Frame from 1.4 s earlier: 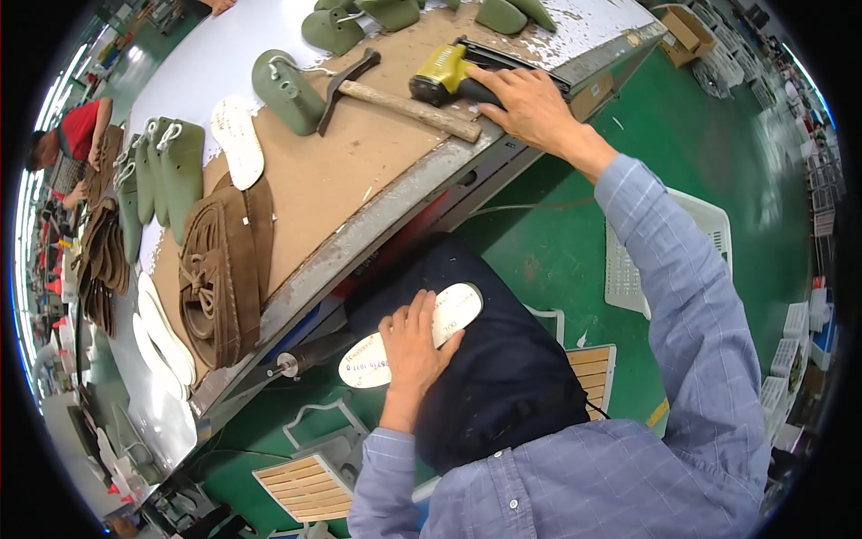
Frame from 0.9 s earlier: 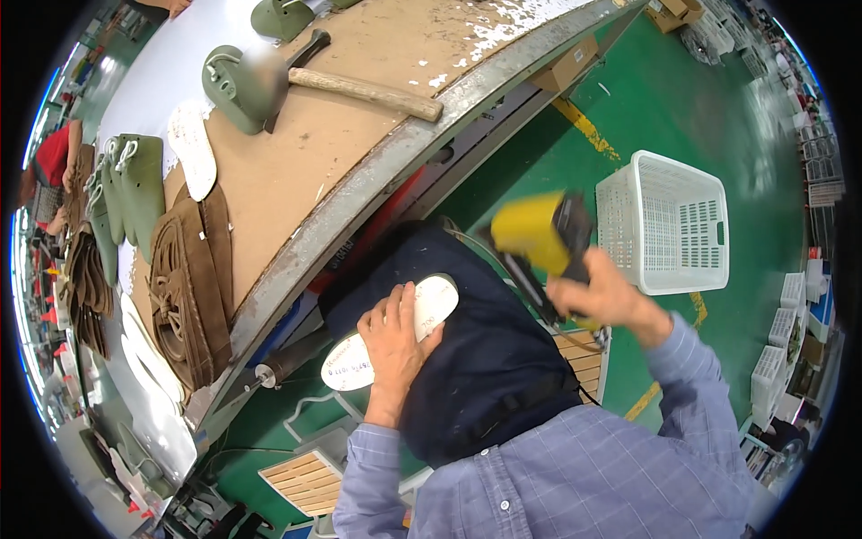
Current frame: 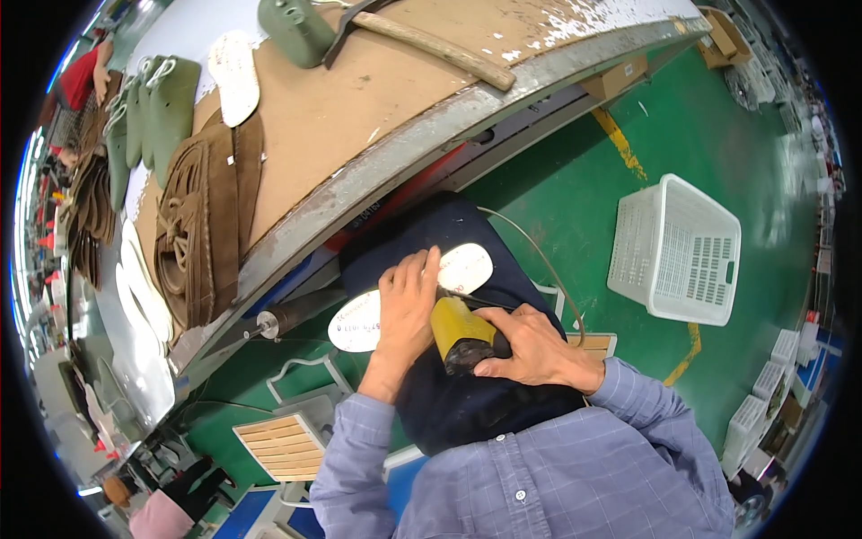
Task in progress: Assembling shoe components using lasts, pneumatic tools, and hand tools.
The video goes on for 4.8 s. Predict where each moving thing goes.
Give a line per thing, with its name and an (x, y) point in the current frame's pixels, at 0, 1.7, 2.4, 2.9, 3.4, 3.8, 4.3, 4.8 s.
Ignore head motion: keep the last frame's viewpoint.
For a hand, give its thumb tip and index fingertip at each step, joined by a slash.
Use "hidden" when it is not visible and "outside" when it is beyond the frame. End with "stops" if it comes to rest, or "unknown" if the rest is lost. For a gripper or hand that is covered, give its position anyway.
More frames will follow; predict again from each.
yellow pneumatic staple gun: (466, 336) (495, 345) (480, 357) (480, 357) (480, 357) (480, 357) (480, 357) (514, 334)
green shoe last with white insole: (411, 298) (133, 378) stops
green shoe last: (296, 30) (296, 30) (297, 19) (304, 29) (319, 242) (375, 300) (401, 307) (402, 306)
white insole: (234, 78) (234, 78) (234, 78) (228, 48) (290, 144) (348, 257) (406, 300) (407, 299)
left hand: (435, 296)/(431, 254) (147, 382)/(149, 396) (226, 166)/(205, 148) (249, 89)/(222, 68) (275, 295)/(330, 229) (314, 379)/(285, 347) (470, 289)/(431, 237) (450, 295)/(425, 248)
right hand: (473, 376)/(479, 316) (497, 385)/(504, 324) (279, 19)/outside (311, 12)/(313, 26) (415, 387)/(391, 228) (449, 369)/(416, 310) (488, 300)/(488, 282) (508, 365)/(497, 321)

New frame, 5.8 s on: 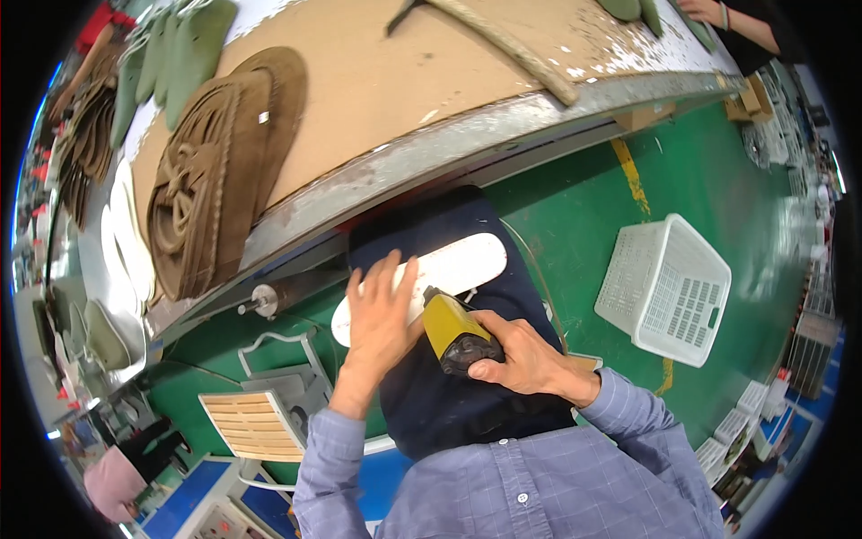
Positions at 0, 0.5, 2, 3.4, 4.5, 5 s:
yellow pneumatic staple gun: (461, 334) (382, 374) (502, 5) (498, 22) (493, 7) (493, 7)
green shoe last: (420, 294) (385, 317) (101, 362) (62, 325) stops
white insole: (420, 287) (406, 299) hidden hidden hidden hidden
stack of brown suede shoe uppers: (220, 175) (220, 175) (220, 175) (283, 209) (102, 32) outside
left hand: (424, 311)/(413, 262) (403, 341)/(365, 294) (112, 368)/(121, 374) (209, 259)/(201, 235) unknown
right hand: (465, 376)/(468, 323) (424, 404)/(426, 342) (532, 39)/outside (520, 87)/(518, 15) (377, 161)/(369, 116) (386, 166)/(374, 121)

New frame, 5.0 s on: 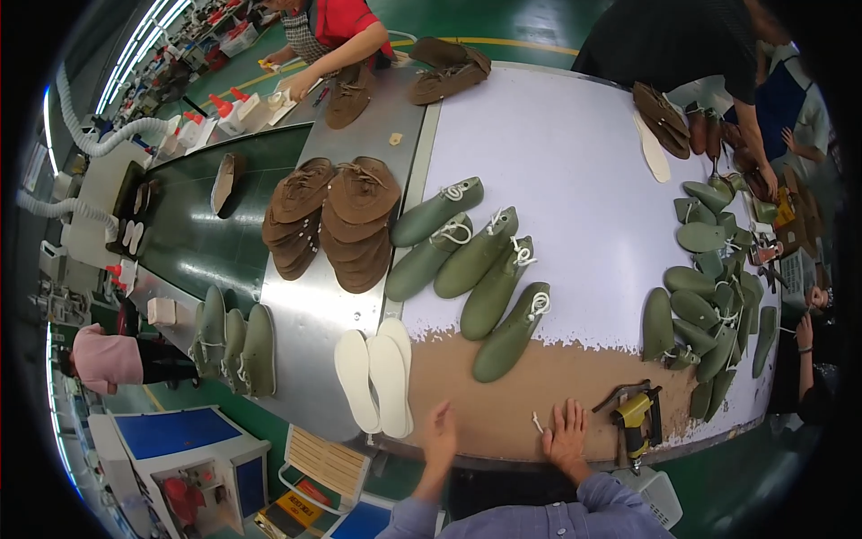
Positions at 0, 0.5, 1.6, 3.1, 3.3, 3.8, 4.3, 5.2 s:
yellow pneumatic staple gun: (636, 420) (636, 420) (636, 420) (633, 419) (636, 419) (680, 421) stops
wooden-handled hammer: (617, 407) (617, 407) (617, 407) (617, 407) (617, 407) (617, 407) (643, 422) (670, 447)
green shoe last with white cord: (657, 325) (657, 325) (657, 325) (657, 325) (657, 325) (657, 325) (657, 325) (596, 379)
left hand: (453, 409)/(447, 400) (451, 420)/(448, 411) (253, 367)/(232, 374) (579, 442)/(577, 416) (624, 428)/(623, 398) (569, 401)/(567, 375) (638, 370)/(649, 341) (592, 424)/(598, 408)
right hand: (546, 433)/(556, 408) (553, 429)/(562, 403) (571, 427)/(578, 401) (608, 454)/(629, 438) (616, 452)/(633, 433) (642, 446)/(655, 435) (633, 452)/(640, 436) (611, 409)/(606, 407)

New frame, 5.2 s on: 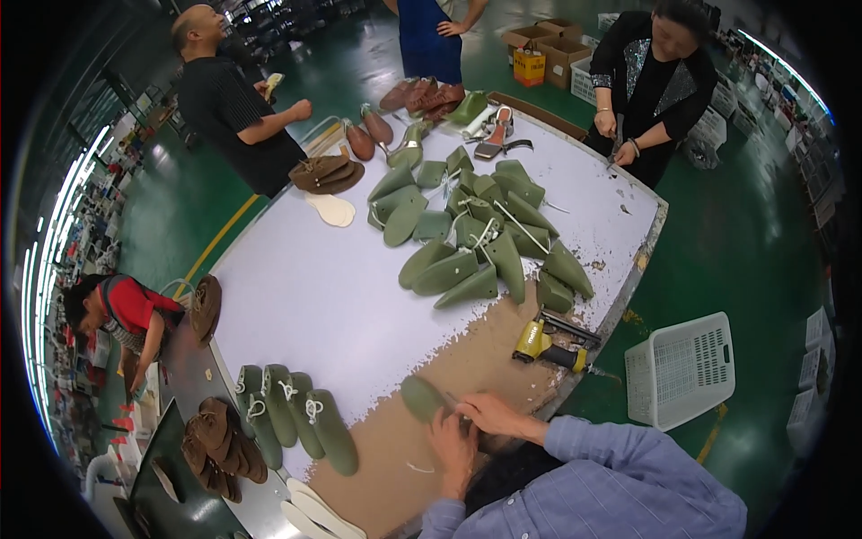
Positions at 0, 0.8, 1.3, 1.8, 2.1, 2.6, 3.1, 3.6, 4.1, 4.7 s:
wooden-handled hammer: (465, 411) (465, 411) (465, 411) (490, 444) (494, 436) (510, 476) (509, 473) (522, 473) (520, 464) (519, 454)
green shoe last with white cord: (427, 402) (458, 433) outside (540, 490) (506, 472) (519, 463) (508, 485) (517, 475) (518, 478) (534, 478)
left hand: (472, 425)/(459, 413) (426, 440)/(440, 439) outside (526, 494)/(530, 485) (513, 462)/(523, 453) (503, 465)/(515, 458) (502, 459)/(516, 456) (501, 457)/(514, 454) (508, 456)/(510, 454) (504, 459)/(517, 452)
right hand: (459, 409)/(461, 408) (517, 425)/(514, 409) (544, 423)/(532, 410) (537, 403)/(515, 401) (532, 404)/(511, 401) (550, 435)/(526, 433) (545, 437)/(521, 431) (546, 439)/(521, 439) (545, 434)/(527, 428) (544, 431)/(534, 423)

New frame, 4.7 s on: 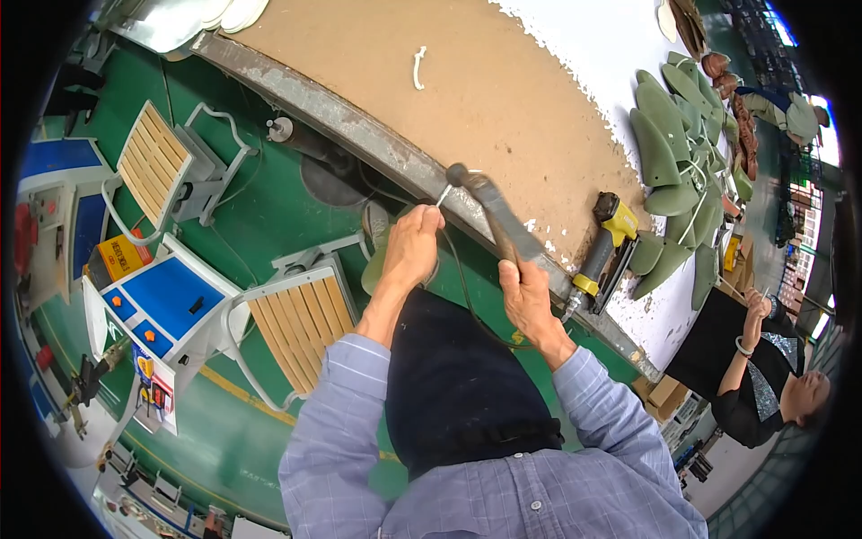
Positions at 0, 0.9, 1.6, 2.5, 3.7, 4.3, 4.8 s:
wooden-handled hammer: (500, 229) (486, 231) (492, 232) (574, 174) (574, 174) (574, 174) (542, 162)
green shoe last with white cord: (388, 264) (391, 242) (393, 239) (428, 242) (475, 71) (483, 65) (352, 196)
left hand: (430, 209)/(436, 228) (440, 209)/(433, 223) (441, 210)/(433, 222) (449, 257)/(440, 248) (483, 103)/(500, 54) (501, 127)/(511, 110) (350, 217)/(359, 228)
right hand: (499, 263)/(501, 245) (500, 268)/(503, 236) (502, 268)/(505, 237) (507, 245)/(493, 233) (568, 104)/(556, 101) (532, 125)/(523, 118) (532, 228)/(545, 198)

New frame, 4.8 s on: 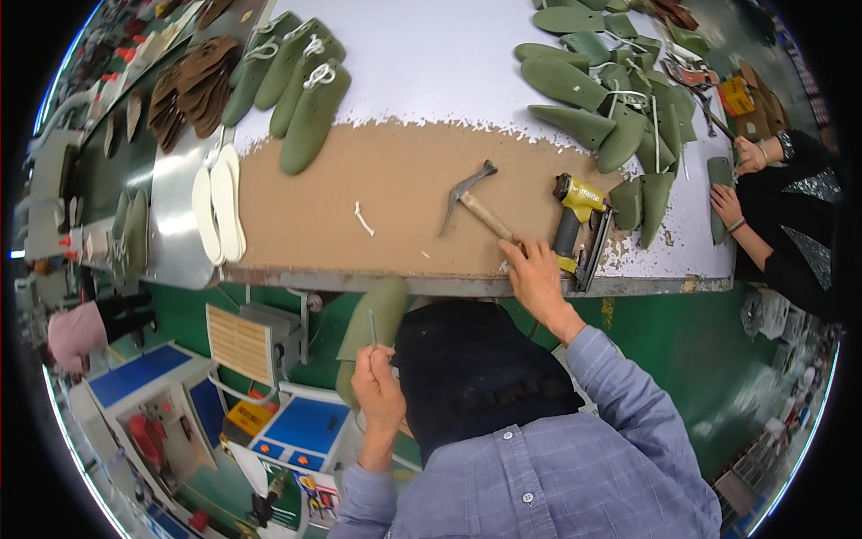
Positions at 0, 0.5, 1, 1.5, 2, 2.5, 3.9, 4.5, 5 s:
wooden-handled hammer: (485, 216) (485, 271) (451, 296) (449, 296) (450, 294) (443, 292) (435, 306) (460, 237) (502, 235)
green shoe last with white cord: (370, 334) (429, 353) (421, 319) (431, 315) (444, 311) (420, 323) (411, 327) (424, 325) hidden
left hand: (375, 347)/(386, 348) (431, 301)/(442, 305) (428, 289)/(442, 297) (431, 289)/(446, 299) (432, 286)/(445, 293) (427, 292)/(433, 291) (429, 292)/(428, 296) (423, 301)/(422, 299) (394, 395)/(384, 386)
right hand: (513, 263)/(507, 237) (517, 304)/(506, 275) (485, 318)/(472, 297) (485, 314)/(471, 295) (488, 310)/(473, 290) (483, 314)/(468, 292) (486, 311)/(470, 288) (502, 264)/(490, 242) (369, 430)/(360, 417)

